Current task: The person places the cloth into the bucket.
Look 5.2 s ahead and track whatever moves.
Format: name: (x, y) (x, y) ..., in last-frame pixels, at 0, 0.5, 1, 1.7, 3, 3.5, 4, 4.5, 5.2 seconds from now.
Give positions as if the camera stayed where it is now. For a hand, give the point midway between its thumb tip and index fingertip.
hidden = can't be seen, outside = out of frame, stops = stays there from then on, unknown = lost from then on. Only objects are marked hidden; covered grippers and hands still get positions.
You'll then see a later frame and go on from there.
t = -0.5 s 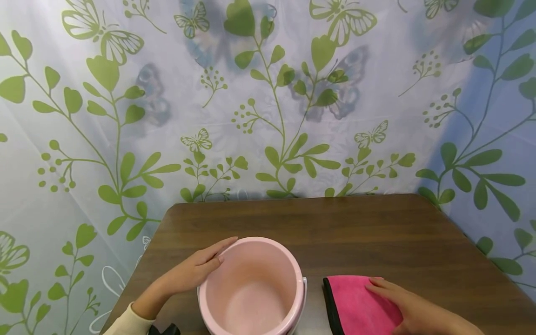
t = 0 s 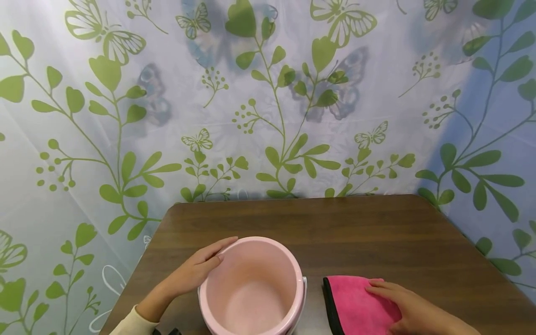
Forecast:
pink cloth with black trim: (364, 306) (363, 305) (360, 291) (352, 255) (327, 234) (297, 248) (276, 263) (264, 272) (257, 286)
right hand: (379, 312) (379, 309) (375, 290) (370, 254) (349, 230) (322, 238) (298, 250) (284, 255) (262, 265)

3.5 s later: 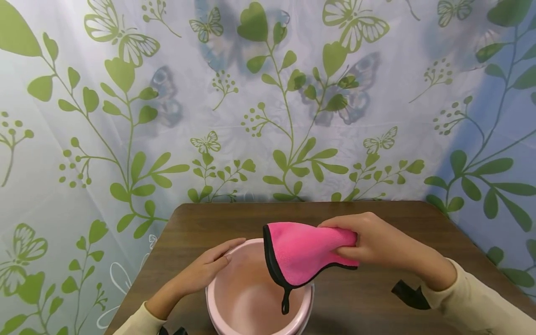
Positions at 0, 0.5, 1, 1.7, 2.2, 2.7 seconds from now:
pink cloth with black trim: (307, 251) (286, 265) (273, 275) (266, 288) (266, 295) (266, 305)
right hand: (333, 242) (308, 253) (294, 258) (272, 267) (273, 276) (268, 288)

